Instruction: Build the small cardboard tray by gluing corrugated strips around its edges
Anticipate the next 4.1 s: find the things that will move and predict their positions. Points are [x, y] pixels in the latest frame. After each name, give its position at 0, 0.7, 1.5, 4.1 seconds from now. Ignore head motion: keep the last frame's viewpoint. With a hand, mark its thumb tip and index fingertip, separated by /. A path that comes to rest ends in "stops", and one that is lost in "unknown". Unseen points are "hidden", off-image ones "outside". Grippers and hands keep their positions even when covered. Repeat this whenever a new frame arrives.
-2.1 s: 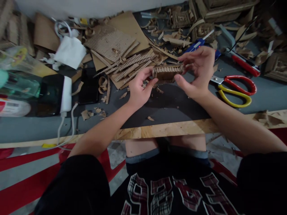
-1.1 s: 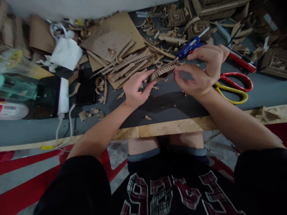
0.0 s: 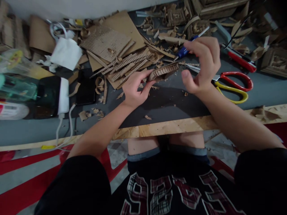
small square cardboard tray: [164, 73] [162, 72] [160, 72] [158, 71]
left hand: [153, 85]/[151, 72] [150, 83]/[149, 69] [147, 81]/[145, 65] [148, 81]/[146, 62]
right hand: [179, 73]/[179, 47] [186, 53]/[178, 62] [186, 71]/[176, 68] [171, 64]/[173, 57]

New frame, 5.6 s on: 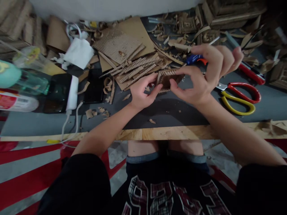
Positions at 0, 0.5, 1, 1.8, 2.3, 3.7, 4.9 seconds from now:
small square cardboard tray: [169, 81] [169, 84] [168, 83] [168, 78] [168, 77] [167, 79] [164, 86]
left hand: [160, 88]/[159, 75] [164, 90]/[165, 81] [164, 89]/[164, 80] [159, 85]/[156, 73] [160, 84]/[157, 74] [158, 85]/[157, 72] [161, 86]/[155, 66]

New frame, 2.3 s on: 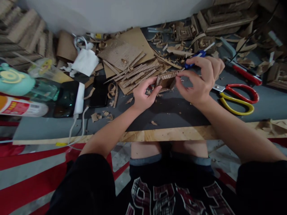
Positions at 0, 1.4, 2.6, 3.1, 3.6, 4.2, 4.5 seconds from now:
small square cardboard tray: [167, 81] [166, 83] [164, 90] [165, 88] [164, 90] [165, 90] [164, 88]
left hand: [160, 88]/[157, 79] [158, 89]/[156, 77] [161, 89]/[155, 71] [162, 91]/[156, 73] [163, 89]/[162, 84] [163, 90]/[162, 84] [161, 85]/[158, 88]
right hand: [177, 77]/[176, 75] [176, 78]/[177, 74] [172, 82]/[171, 78] [171, 81]/[172, 80] [172, 83]/[172, 79] [176, 82]/[172, 81] [171, 84]/[175, 69]

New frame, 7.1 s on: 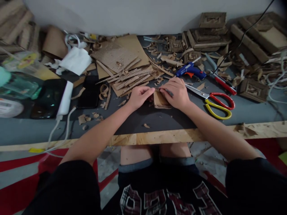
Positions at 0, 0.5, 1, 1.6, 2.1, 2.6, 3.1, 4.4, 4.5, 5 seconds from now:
small square cardboard tray: [162, 99] [162, 99] [162, 103] [163, 83] [162, 80] [162, 81] [162, 81] [160, 79] [160, 77] [161, 77]
left hand: [158, 89]/[153, 98] [161, 91]/[152, 97] [159, 90]/[151, 101] [161, 91]/[155, 95] [160, 88]/[153, 94] [159, 91]/[154, 94] [157, 90]/[153, 94] [156, 87]/[152, 92] [157, 87]/[153, 92] [159, 87]/[155, 90]
right hand: [162, 89]/[159, 89] [162, 89]/[159, 89] [161, 94]/[156, 95] [161, 96]/[156, 93] [162, 95]/[158, 90] [162, 95]/[159, 94] [162, 94]/[159, 94] [160, 95]/[158, 89] [159, 96]/[158, 90] [160, 94]/[160, 92]

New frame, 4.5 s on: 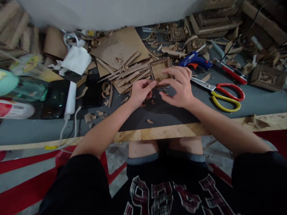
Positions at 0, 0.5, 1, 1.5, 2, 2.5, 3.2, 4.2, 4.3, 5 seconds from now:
small square cardboard tray: [161, 72] [163, 71] [161, 72] [162, 73] [162, 73] [160, 77] [161, 74] [154, 70] [157, 70] [161, 109]
left hand: [159, 82]/[155, 87] [160, 82]/[156, 86] [159, 82]/[154, 85] [159, 83]/[154, 87] [158, 83]/[152, 88] [151, 80]/[147, 88] [154, 81]/[152, 85] [144, 71]/[143, 82] [145, 71]/[143, 83] [150, 84]/[153, 88]
right hand: [161, 92]/[159, 85] [162, 90]/[161, 87] [166, 85]/[165, 85] [167, 86]/[165, 86] [162, 96]/[164, 64] [165, 87]/[176, 51] [172, 82]/[166, 74] [185, 59]/[184, 68] [185, 57]/[189, 66] [174, 103]/[178, 81]

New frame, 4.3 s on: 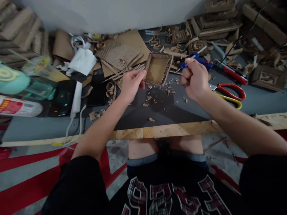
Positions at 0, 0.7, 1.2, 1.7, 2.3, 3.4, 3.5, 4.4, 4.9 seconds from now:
small square cardboard tray: [158, 69] [162, 107] [168, 99] [167, 88] [162, 97] stops
narrow corrugated cardboard strip: [137, 72] [137, 72] [137, 72] [137, 72] [138, 69] [166, 85] [166, 85] [165, 82] [165, 86]
left hand: [147, 69]/[144, 81] [151, 83]/[154, 86] [148, 95]/[147, 87] [145, 90]/[148, 88] [131, 75]/[132, 71] [158, 99]/[154, 85] [158, 99]/[155, 83] [159, 85]/[159, 81] [158, 88]/[160, 86]
right hand: [185, 55]/[189, 64] [175, 101]/[178, 79] [179, 105]/[176, 95] [173, 104]/[176, 83] [172, 109]/[170, 99] [177, 82]/[170, 84] [176, 84]/[170, 84] [174, 84]/[167, 83] [172, 86]/[167, 85]

